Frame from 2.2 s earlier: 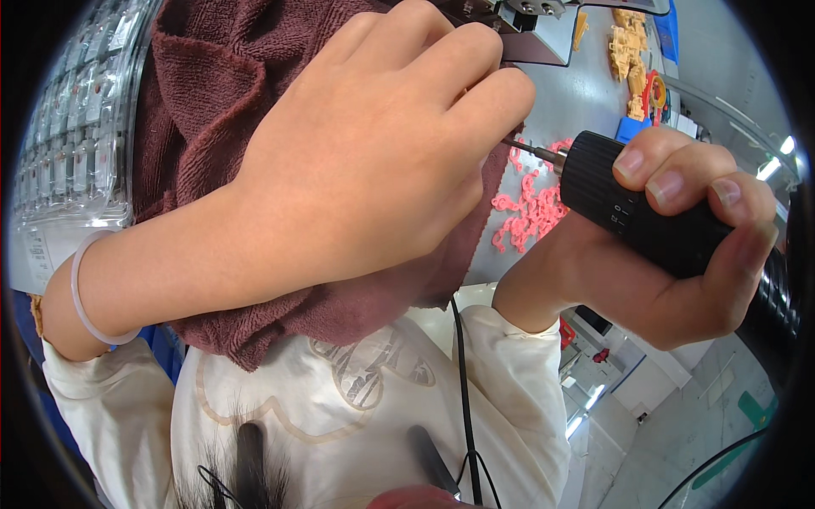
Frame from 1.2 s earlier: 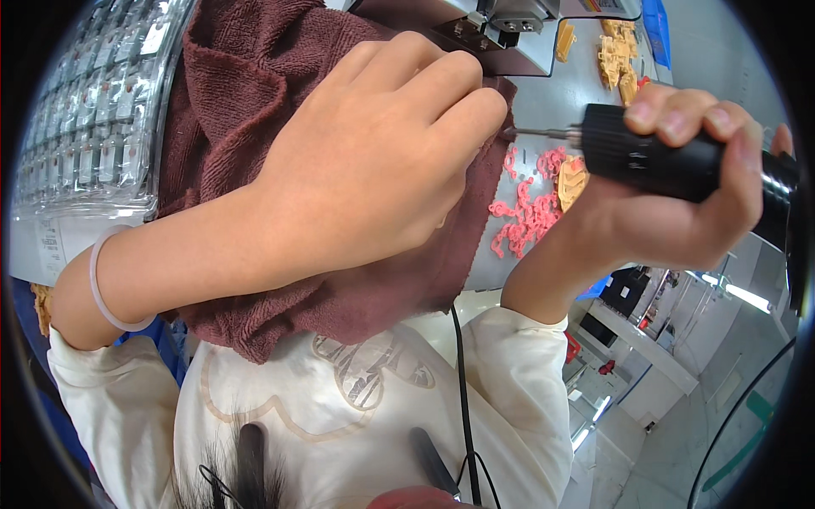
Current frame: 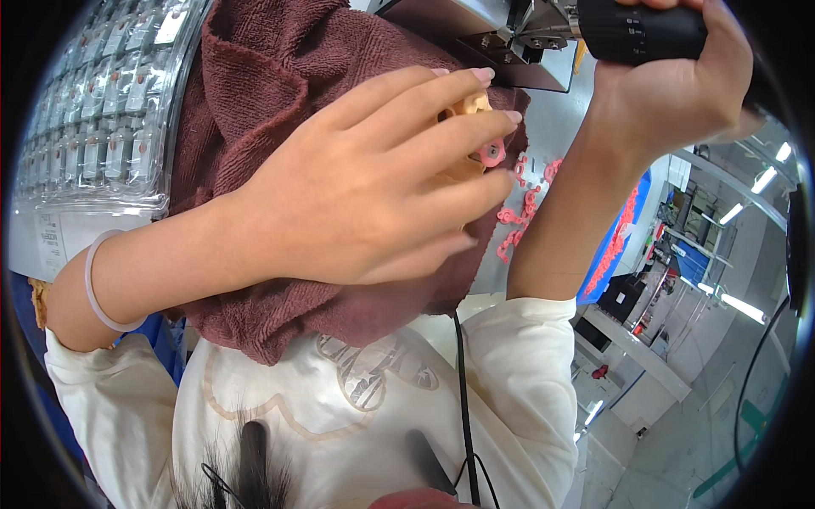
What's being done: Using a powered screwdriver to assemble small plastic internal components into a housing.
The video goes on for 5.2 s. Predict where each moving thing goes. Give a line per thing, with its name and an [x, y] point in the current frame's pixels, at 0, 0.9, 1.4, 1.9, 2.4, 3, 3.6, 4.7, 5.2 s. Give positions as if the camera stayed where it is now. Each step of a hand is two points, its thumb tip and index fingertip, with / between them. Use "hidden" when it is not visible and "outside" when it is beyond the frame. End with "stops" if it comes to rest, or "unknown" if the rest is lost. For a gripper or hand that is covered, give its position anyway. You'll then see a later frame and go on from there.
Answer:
black electric screwdriver: [681, 36] [679, 220] [666, 218] [651, 209] [643, 207] [671, 285] [669, 249] [522, 126] [522, 126]
beige plastic housing: hidden hidden hidden hidden hidden hidden hidden [553, 23] [633, 153]
left hand: [434, 224]/[497, 171] [434, 215]/[497, 174] [433, 212]/[488, 175] [432, 210]/[490, 173] [434, 211]/[482, 173] [441, 203]/[509, 172] unknown

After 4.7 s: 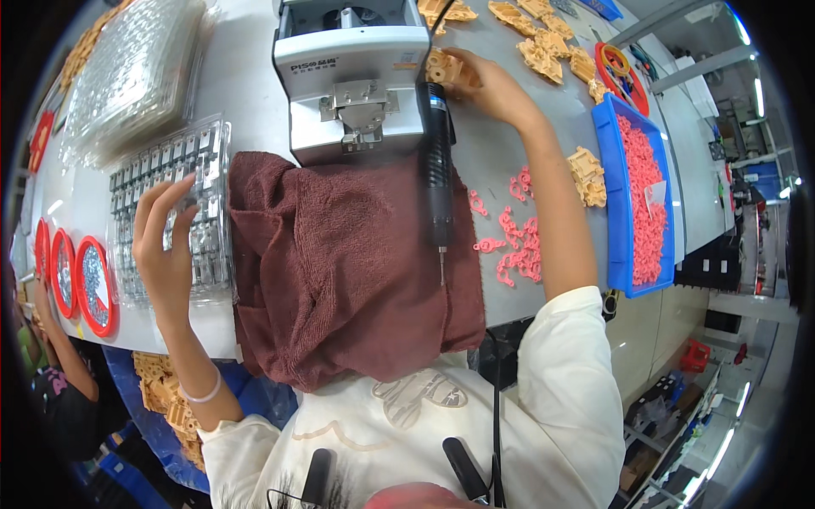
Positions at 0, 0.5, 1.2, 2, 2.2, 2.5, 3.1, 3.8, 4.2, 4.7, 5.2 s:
beige plastic housing: [448, 71] [517, 128] [342, 247] [341, 263] [341, 263] [341, 263] [359, 249] [350, 251] [349, 242] [350, 228] [360, 234]
small grey motor: hidden [229, 242] hidden hidden [281, 240] [336, 256] [359, 214] [354, 212] [351, 211] [370, 204] [376, 208]
left hand: [187, 212]/[186, 180] [223, 249]/[202, 199] [273, 241]/[279, 203] [251, 257]/[253, 235] [273, 260]/[278, 234] [318, 271]/[323, 243] [342, 221]/[366, 203] [349, 240]/[359, 196] [360, 278]/[372, 187] [358, 276]/[386, 186] [365, 279]/[387, 194]
right hand: [448, 89]/[450, 49] [502, 126]/[518, 100] [360, 289]/[346, 264] [404, 288]/[383, 280] [416, 288]/[396, 281] [432, 286]/[416, 274] [464, 285]/[453, 269] [501, 261]/[495, 246] [521, 218]/[521, 202] [473, 205]/[479, 201] [489, 194]/[492, 189]

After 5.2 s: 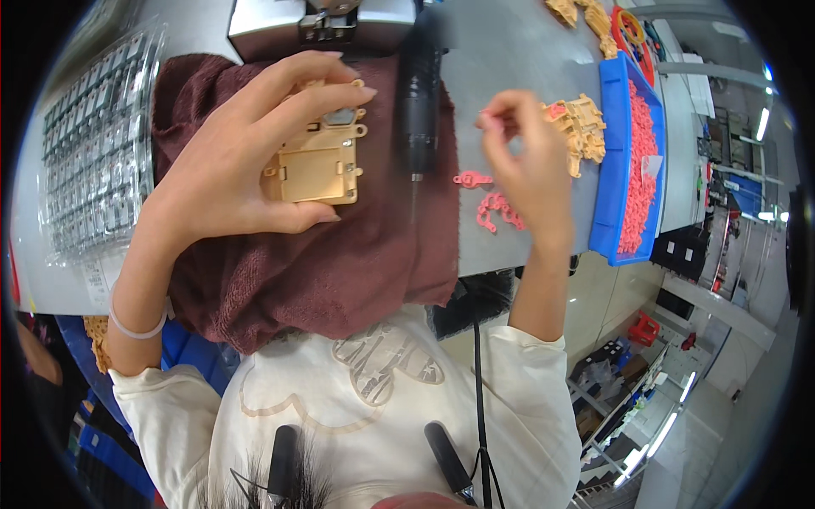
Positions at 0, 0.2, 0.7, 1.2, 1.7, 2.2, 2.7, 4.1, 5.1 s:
black electric screwdriver: [420, 95] [420, 95] [420, 95] [420, 95] [420, 95] [420, 95] hidden outside outside
beige plastic housing: [316, 150] [329, 149] [337, 154] [348, 154] [345, 159] [345, 157] [344, 153] [370, 163] [379, 183]
small pink plastic lever: [493, 123] [461, 82] [316, 102] [312, 97] [287, 107] [299, 107] [303, 114] [309, 110] [289, 112]
left hand: [317, 209]/[357, 98] [327, 201]/[361, 73] [330, 204]/[333, 36] [335, 204]/[335, 49] [337, 203]/[337, 57] [335, 195]/[336, 53] [330, 191]/[339, 64] [358, 124]/[361, 78] [359, 124]/[356, 86]
right hand: [485, 119]/[490, 114] [462, 82]/[461, 66] [366, 106]/[354, 85] [374, 110]/[371, 83] [353, 136]/[345, 106] [358, 127]/[355, 96] [359, 125]/[355, 102] unknown

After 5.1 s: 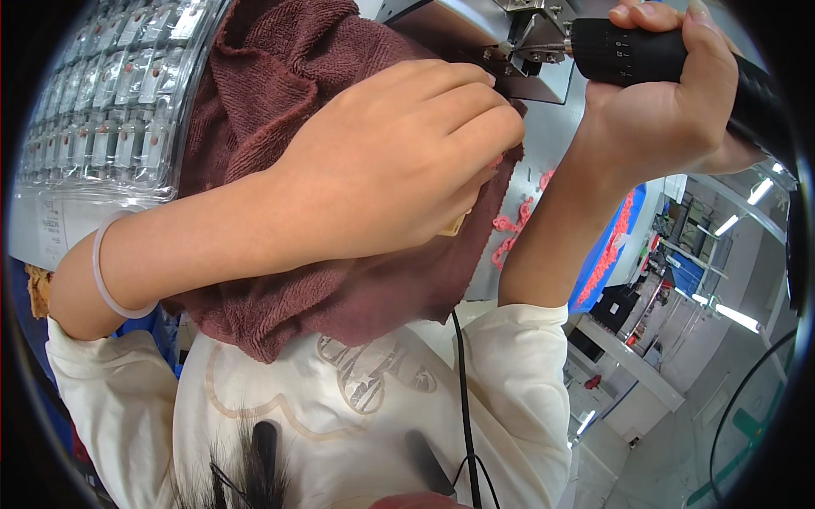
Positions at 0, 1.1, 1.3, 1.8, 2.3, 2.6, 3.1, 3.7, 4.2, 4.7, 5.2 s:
black electric screwdriver: [681, 64] [678, 197] [660, 185] [659, 201] [665, 196] [656, 200] [665, 199] [642, 210] [649, 201] [713, 84] [677, 58]
beige plastic housing: [456, 216] [456, 211] [453, 214] [451, 224] [452, 226] [451, 227] [456, 227] [452, 222] [450, 221] [450, 228] [451, 232]
left hand: [476, 164]/[504, 136] [461, 159]/[487, 138] [459, 159]/[487, 138] [462, 161]/[493, 141] [449, 165]/[486, 139] [448, 172]/[486, 138] [482, 171]/[528, 146] [444, 160]/[481, 123] [487, 170]/[521, 146] [466, 162]/[484, 142] [460, 165]/[479, 146]

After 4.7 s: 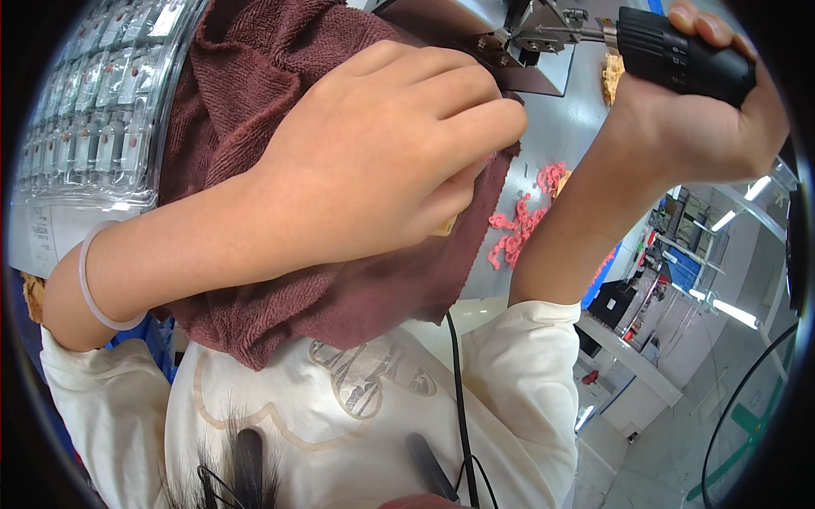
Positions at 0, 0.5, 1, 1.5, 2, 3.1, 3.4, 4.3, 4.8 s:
black electric screwdriver: [719, 74] [684, 45] [693, 69] [714, 204] [685, 162] [693, 177] [687, 181] [688, 160] [687, 162]
left hand: [460, 155]/[479, 133] [454, 158]/[474, 138] [462, 146]/[476, 127] [471, 147]/[483, 123] [479, 149]/[494, 117] [468, 154]/[502, 102] [462, 158]/[502, 102] [473, 152]/[496, 107] [478, 155]/[502, 112]

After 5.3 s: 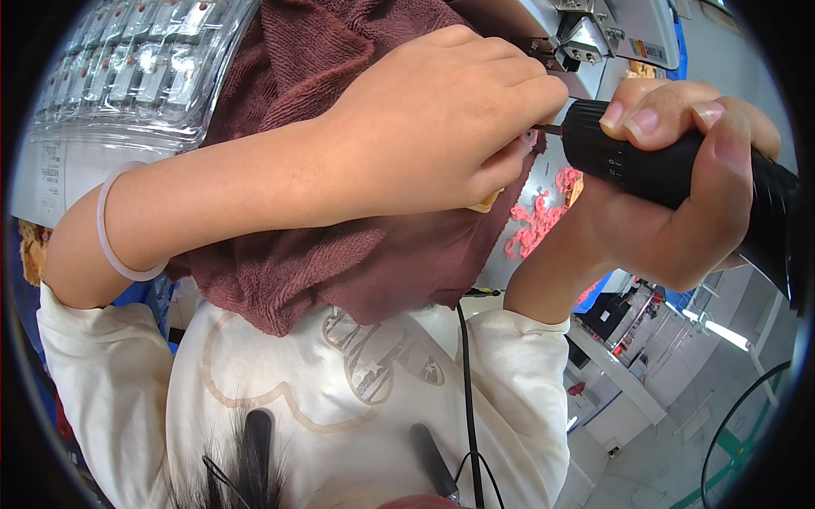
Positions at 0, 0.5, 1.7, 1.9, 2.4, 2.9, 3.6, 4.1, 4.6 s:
black electric screwdriver: [688, 172] [677, 201] [698, 253] [695, 300] [672, 286] [601, 295] [593, 312] [623, 293] [624, 210]
beige plastic housing: [486, 201] [483, 205] [481, 170] [462, 212] hidden hidden hidden hidden hidden
maroon towel: [350, 153] [350, 153] [350, 153] [350, 153] [350, 153] [329, 161] [322, 148] [335, 143] [346, 151]
left hand: [507, 146]/[551, 99] [514, 145]/[533, 115] [485, 173]/[551, 122] [446, 187]/[528, 142] [71, 330]/[35, 285] [218, 262]/[211, 244] [254, 225]/[252, 204] [214, 243]/[206, 203] unknown
right hand: [742, 184]/[715, 115] [731, 182]/[717, 130] [733, 251]/[741, 230] [714, 308]/[738, 270] [695, 291]/[721, 240] [659, 354]/[754, 192] [651, 370]/[772, 221] [646, 313]/[714, 224] [610, 200]/[646, 191]

